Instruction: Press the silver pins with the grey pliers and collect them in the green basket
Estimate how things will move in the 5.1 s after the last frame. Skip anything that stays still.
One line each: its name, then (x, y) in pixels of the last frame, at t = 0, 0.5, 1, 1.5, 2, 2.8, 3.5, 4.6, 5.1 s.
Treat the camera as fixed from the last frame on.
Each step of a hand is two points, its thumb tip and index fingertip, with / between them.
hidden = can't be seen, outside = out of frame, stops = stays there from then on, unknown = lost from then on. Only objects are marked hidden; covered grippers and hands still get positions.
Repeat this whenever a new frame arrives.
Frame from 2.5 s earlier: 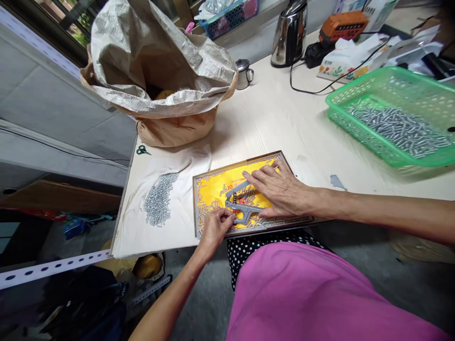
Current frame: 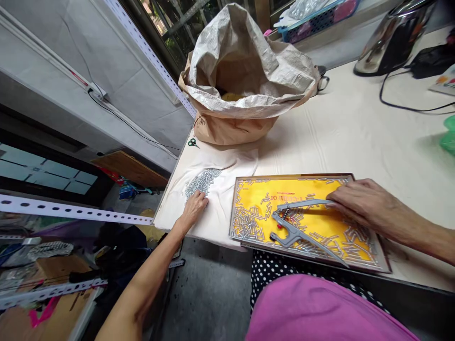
grey pliers: hidden (294, 220) (295, 218) (291, 216) (291, 221) (297, 224) (304, 214) (300, 221) (299, 221)
silver pin: hidden (268, 221) (274, 227) (271, 227) (273, 230) hidden hidden hidden hidden
left hand: (205, 202)/(206, 206) (266, 221)/(266, 223) (273, 226)/(273, 231) (270, 228)/(271, 233) (270, 229)/(271, 235) (293, 230)/(295, 204) (300, 218)/(304, 199) (204, 208)/(207, 209) (204, 211)/(205, 211)

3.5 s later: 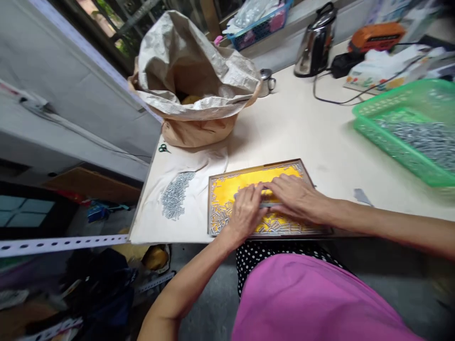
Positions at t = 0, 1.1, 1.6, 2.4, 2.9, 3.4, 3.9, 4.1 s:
grey pliers: (266, 201) (265, 208) (264, 208) (263, 208) (260, 206) (258, 205) stops
silver pin: hidden hidden hidden (218, 211) (247, 218) stops
left hand: (264, 205)/(264, 188) (181, 214)/(184, 215) (181, 217)/(182, 217) (216, 216)/(216, 213) (248, 219)/(247, 222) (250, 221)/(248, 225) (250, 221)/(248, 226) (248, 220)/(246, 221)
right hand: (267, 205)/(265, 190) (279, 186)/(282, 183) (279, 189)/(280, 183) (273, 184)/(279, 184) (265, 179)/(268, 179) (261, 200)/(259, 179) (275, 217)/(260, 186) (274, 204)/(260, 188)

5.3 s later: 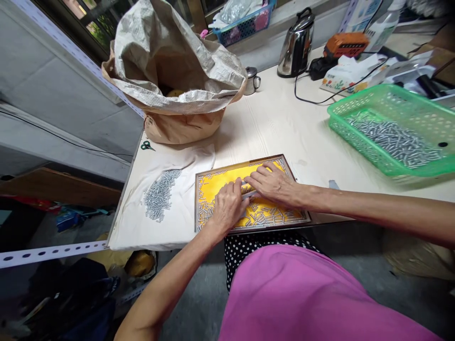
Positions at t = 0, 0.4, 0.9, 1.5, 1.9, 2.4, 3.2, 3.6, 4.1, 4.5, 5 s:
grey pliers: (247, 192) (252, 184) (257, 195) (252, 193) (246, 196) (247, 197) (246, 198) (246, 200) (247, 202) (251, 203) (253, 193)
silver pin: hidden hidden hidden (182, 198) (233, 208) (236, 210) (236, 211) (236, 212) (237, 212) hidden hidden
left hand: (246, 196)/(243, 185) (256, 200)/(260, 196) (166, 204)/(169, 207) (183, 201)/(184, 201) (234, 208)/(234, 210) (237, 210)/(236, 214) (240, 210)/(236, 216) (239, 210)/(235, 216) (238, 211)/(235, 217) (247, 206)/(244, 186) (251, 198)/(248, 193)
right hand: (252, 190)/(250, 183) (263, 170)/(266, 168) (279, 172)/(278, 170) (266, 170)/(270, 172) (257, 169)/(258, 171) (256, 173)/(254, 173) (255, 179)/(252, 174) (258, 211)/(249, 174) (264, 210)/(254, 178) (257, 204)/(247, 183) (260, 189)/(260, 192)

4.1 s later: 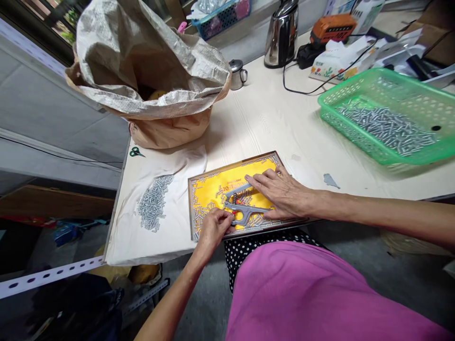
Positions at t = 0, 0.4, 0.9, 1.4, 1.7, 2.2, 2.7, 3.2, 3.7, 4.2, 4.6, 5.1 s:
grey pliers: (242, 205) (247, 206) (248, 194) (245, 202) (244, 200) (254, 196) (245, 202) (239, 198) (236, 198) stops
silver pin: hidden hidden hidden hidden hidden hidden hidden (186, 207) (228, 213) (229, 214) stops
left hand: (234, 215)/(232, 221) (243, 209)/(238, 189) (246, 200)/(243, 194) (241, 180)/(243, 171) (240, 168)/(243, 161) (160, 213)/(160, 216) (158, 212)/(163, 214) (186, 207)/(186, 206) (231, 213)/(229, 215) (232, 213)/(230, 216) (232, 216)/(231, 220) (232, 217)/(233, 222)
right hand: (261, 211)/(248, 179) (253, 206)/(241, 186) (255, 190)/(255, 193) (266, 191)/(252, 191) (261, 200)/(261, 205) (282, 200)/(270, 200) (268, 202)/(262, 206) (260, 198)/(260, 202) (257, 198)/(254, 202) (256, 200)/(254, 203) (255, 200)/(252, 203) (249, 203)/(248, 197)

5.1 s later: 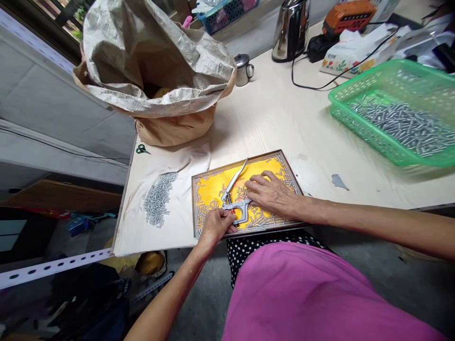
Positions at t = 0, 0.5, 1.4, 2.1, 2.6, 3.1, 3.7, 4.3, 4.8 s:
grey pliers: (238, 200) (239, 200) (246, 192) (250, 180) (246, 199) (247, 203) (243, 202) stops
left hand: (234, 215)/(235, 220) (234, 215)/(235, 222) (243, 195)/(244, 190) (260, 195)/(262, 194) (164, 216)/(169, 217) (166, 215)/(168, 218) (234, 210)/(232, 215) (237, 211)/(233, 215) (238, 213)/(234, 217)
right hand: (251, 202)/(251, 197) (247, 197)/(235, 177) (257, 188)/(252, 191) (262, 160)/(269, 160) (264, 172)/(268, 171) (261, 179)/(264, 177) (252, 176)/(257, 174) (251, 175)/(255, 172) (255, 213)/(248, 176)

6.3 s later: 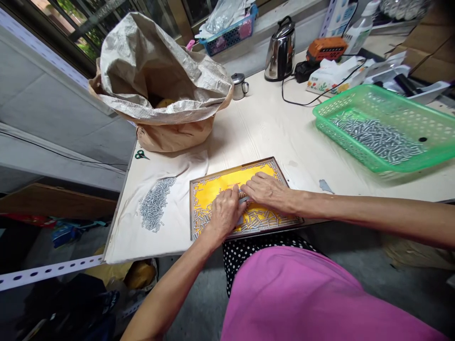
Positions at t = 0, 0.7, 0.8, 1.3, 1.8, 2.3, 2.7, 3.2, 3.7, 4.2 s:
grey pliers: (243, 196) (245, 201) (244, 205) (240, 209) (240, 207) (240, 207) (240, 208) (240, 210) (244, 212) (245, 198)
left hand: (243, 201)/(240, 189) (183, 207)/(186, 204) (162, 219)/(167, 215) (166, 217)/(169, 218) (229, 218)/(228, 220) (233, 221)/(230, 224) (231, 223)/(230, 226) (232, 222)/(231, 226) (246, 217)/(242, 194) (242, 205)/(242, 197)
right hand: (249, 195)/(247, 193) (259, 176)/(264, 176) (258, 179)/(263, 179) (250, 184)/(255, 183) (244, 186)/(250, 180) (248, 179)/(250, 180) (247, 201)/(247, 183) (254, 220)/(242, 187) (254, 209)/(238, 191) (257, 196)/(254, 200)

